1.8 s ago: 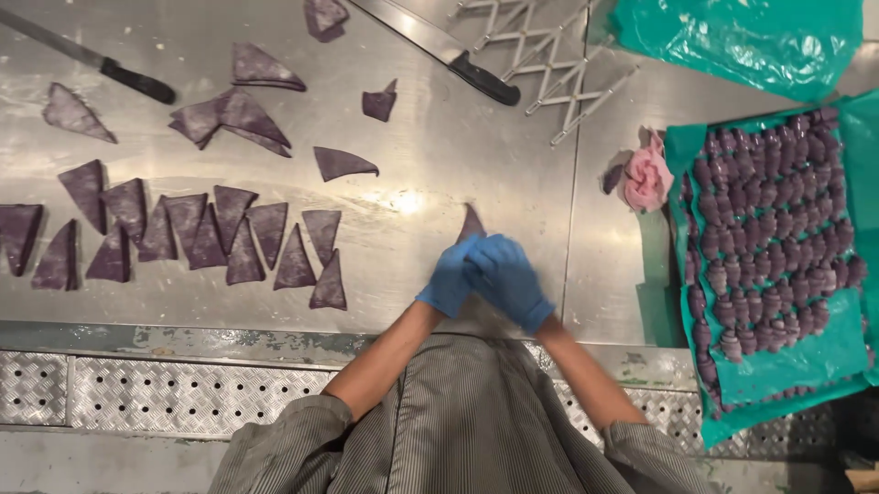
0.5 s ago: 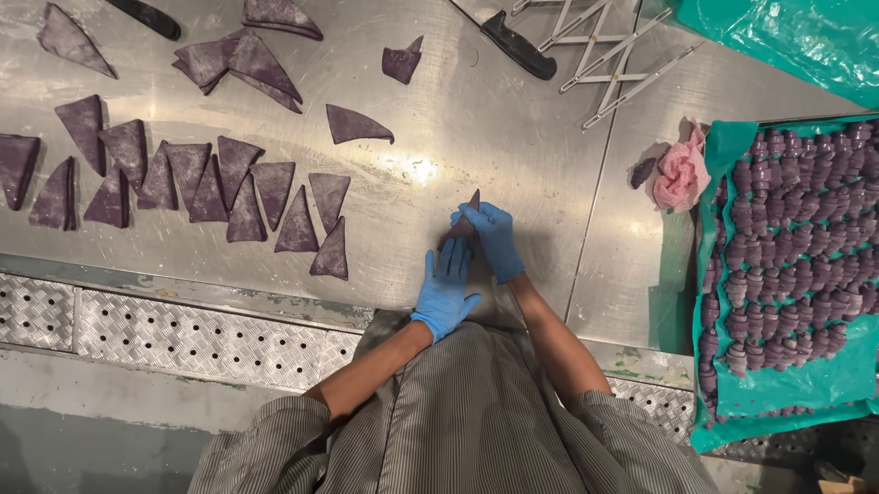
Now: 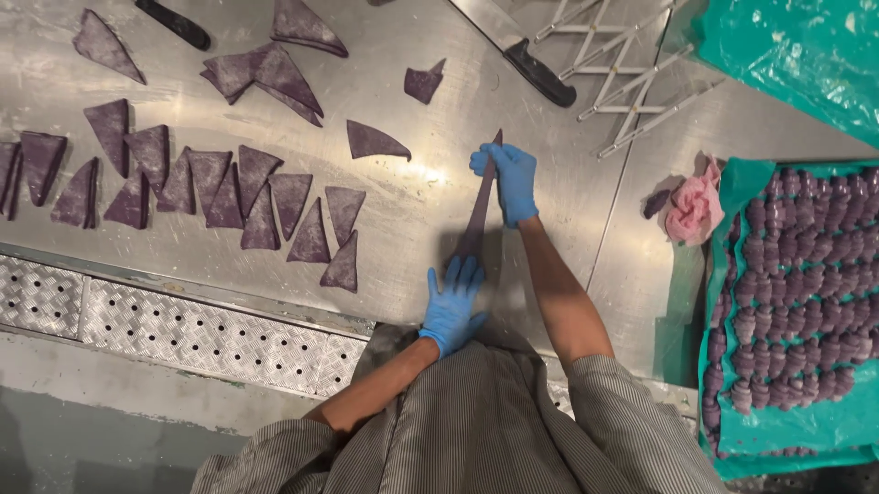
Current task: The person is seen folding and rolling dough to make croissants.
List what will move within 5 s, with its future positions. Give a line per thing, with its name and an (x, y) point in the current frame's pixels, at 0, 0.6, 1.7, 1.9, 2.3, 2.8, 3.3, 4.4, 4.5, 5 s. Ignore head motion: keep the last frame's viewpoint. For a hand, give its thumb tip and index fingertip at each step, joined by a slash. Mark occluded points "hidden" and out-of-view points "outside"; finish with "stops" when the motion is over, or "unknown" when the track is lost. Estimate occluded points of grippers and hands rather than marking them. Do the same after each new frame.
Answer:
purple dough piece: (478, 213) (489, 178) (476, 236) (475, 238) (476, 237) (475, 237) (475, 233) (474, 225) stops
left hand: (487, 318)/(480, 269) (496, 316)/(485, 269) (445, 273)/(446, 267) (448, 270)/(447, 265) (461, 265)/(459, 247) (457, 280)/(458, 268) (464, 266)/(459, 256) (462, 261)/(464, 250) (462, 258)/(464, 247) (465, 252)/(466, 240)
right hand: (491, 147)/(483, 148) (514, 60)/(503, 65) (495, 284)/(487, 271) (487, 283)/(488, 273) (484, 269)/(489, 264) (477, 284)/(482, 267) (474, 267)/(482, 261) (473, 261)/(472, 246) (469, 264)/(471, 246) (472, 254)/(471, 238)

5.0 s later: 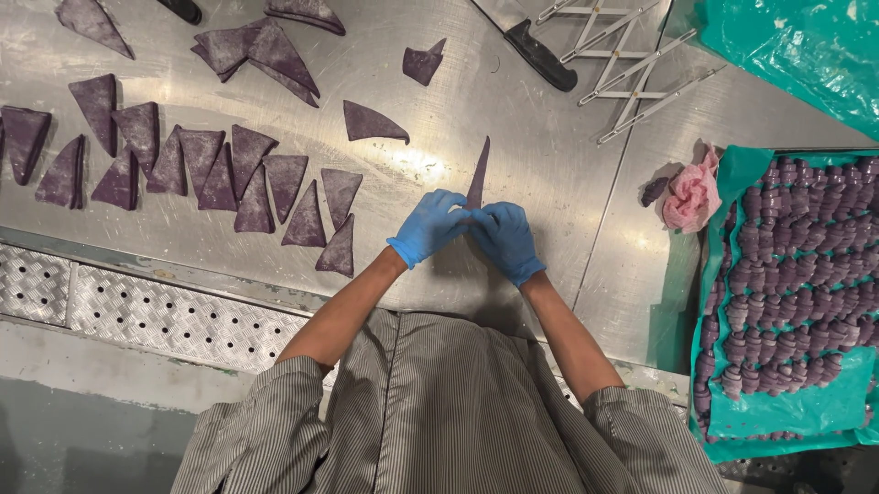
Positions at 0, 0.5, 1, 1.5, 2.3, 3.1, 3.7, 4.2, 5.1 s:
purple dough piece: (475, 196) (473, 195) (477, 187) (493, 219) (549, 284) (566, 299) (571, 310) (577, 311) (666, 339)
left hand: (466, 227)/(468, 214) (467, 224)/(471, 208) (473, 209)/(484, 198) (475, 217)/(487, 216) (531, 286)/(543, 259) (545, 298)/(558, 271) (558, 308)/(571, 282) (561, 310)/(572, 276) (631, 332)/(644, 299)
right hand: (473, 229)/(473, 212) (474, 225)/(475, 209) (479, 212)/(487, 194) (499, 226)/(501, 187) (553, 287)/(564, 231) (567, 300)/(584, 243) (579, 303)/(599, 247) (584, 302)/(608, 248) (664, 333)/(696, 299)

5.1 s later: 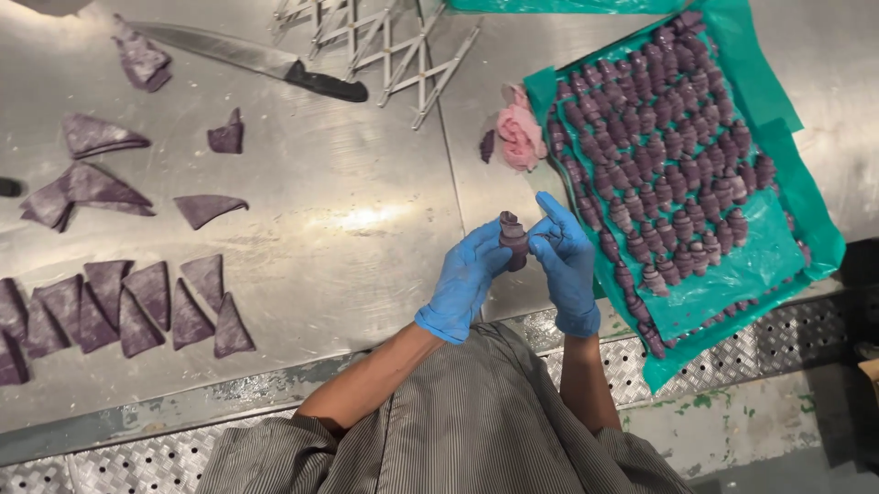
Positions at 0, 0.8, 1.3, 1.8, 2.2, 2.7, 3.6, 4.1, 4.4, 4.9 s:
purple dough piece: (514, 240) (586, 233) (760, 233) (759, 218) stops
purple dough piece: (225, 136) (225, 136) (225, 136) (225, 136) (225, 136) (269, 172) (369, 275) (367, 286) (360, 286) (357, 277)
left hand: (504, 252)/(507, 221) (571, 228)/(561, 197) (519, 241)/(515, 226) (488, 234)/(487, 221) (340, 206)/(340, 212) (266, 182)/(261, 166) (377, 295)/(376, 285) (383, 310)/(379, 309) (389, 342)/(374, 317) (405, 334)/(374, 296)
right hand: (530, 239)/(543, 198) (595, 244)/(577, 223) (744, 229)/(756, 224) (734, 228)/(745, 217) (798, 227)/(801, 230) (612, 279)/(614, 274) (371, 261)/(361, 260) (358, 268)/(353, 268) (358, 265)/(351, 266) (351, 258)/(347, 260)

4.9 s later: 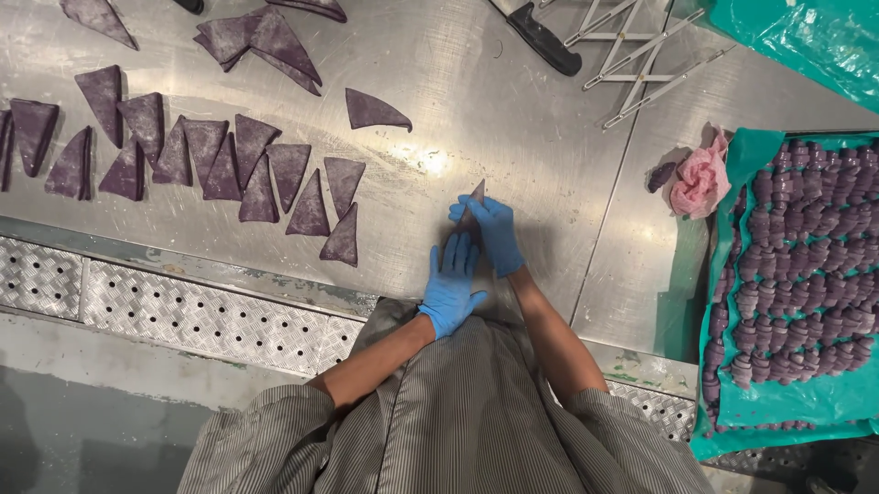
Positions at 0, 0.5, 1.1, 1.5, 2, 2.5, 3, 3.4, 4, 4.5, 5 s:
purple dough piece: (470, 222) (475, 180) (482, 145) (482, 168) (475, 199) stops
left hand: (485, 295)/(473, 246) (491, 295)/(478, 246) (497, 294)/(480, 243) (495, 287)/(488, 236) (456, 254)/(453, 226) (445, 245)/(447, 237) (457, 238)/(451, 225) (449, 240)/(448, 224) (450, 248)/(452, 240) (462, 252)/(457, 236) (460, 233)/(460, 220)
right hand: (471, 200)/(462, 198) (482, 100)/(471, 101) (498, 11)/(485, 18) (508, 34)/(500, 31) (474, 259)/(489, 232) (491, 254)/(488, 242) (477, 239)/(482, 232) (483, 245)/(481, 236) (477, 256)/(477, 240) (471, 246)/(480, 238) (470, 239)/(478, 228)

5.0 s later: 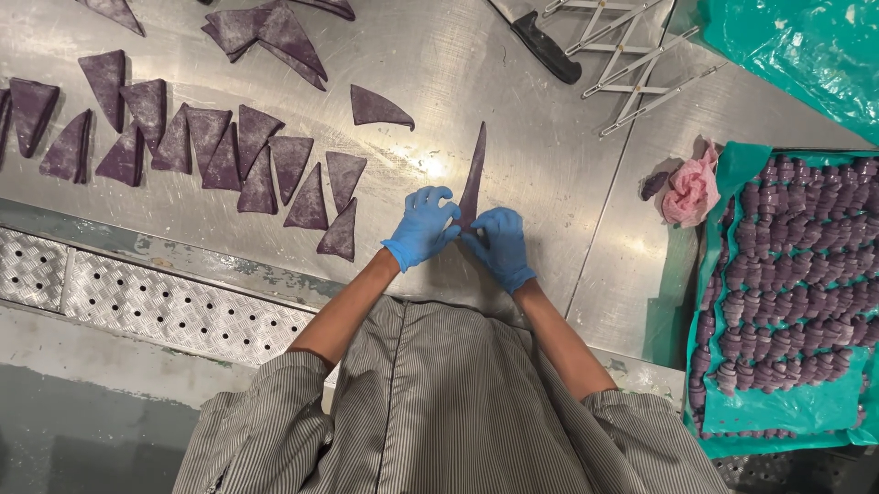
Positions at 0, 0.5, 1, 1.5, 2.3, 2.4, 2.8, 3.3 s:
purple dough piece: (470, 202) (470, 199) (472, 195) (471, 189) (475, 181) (476, 177) (505, 198) (544, 229)
left hand: (456, 231)/(457, 218) (455, 235)/(457, 225) (461, 228)/(464, 215) (462, 218)/(464, 201) (476, 191)/(482, 170) (477, 189)/(478, 173) (496, 208)/(512, 198) (530, 237)/(546, 219)
right hand: (466, 237)/(474, 226) (468, 238)/(467, 223) (469, 229)/(469, 213) (468, 220)/(470, 201) (476, 199)/(499, 167) (481, 199)/(513, 161) (513, 205)/(520, 158) (553, 241)/(561, 182)

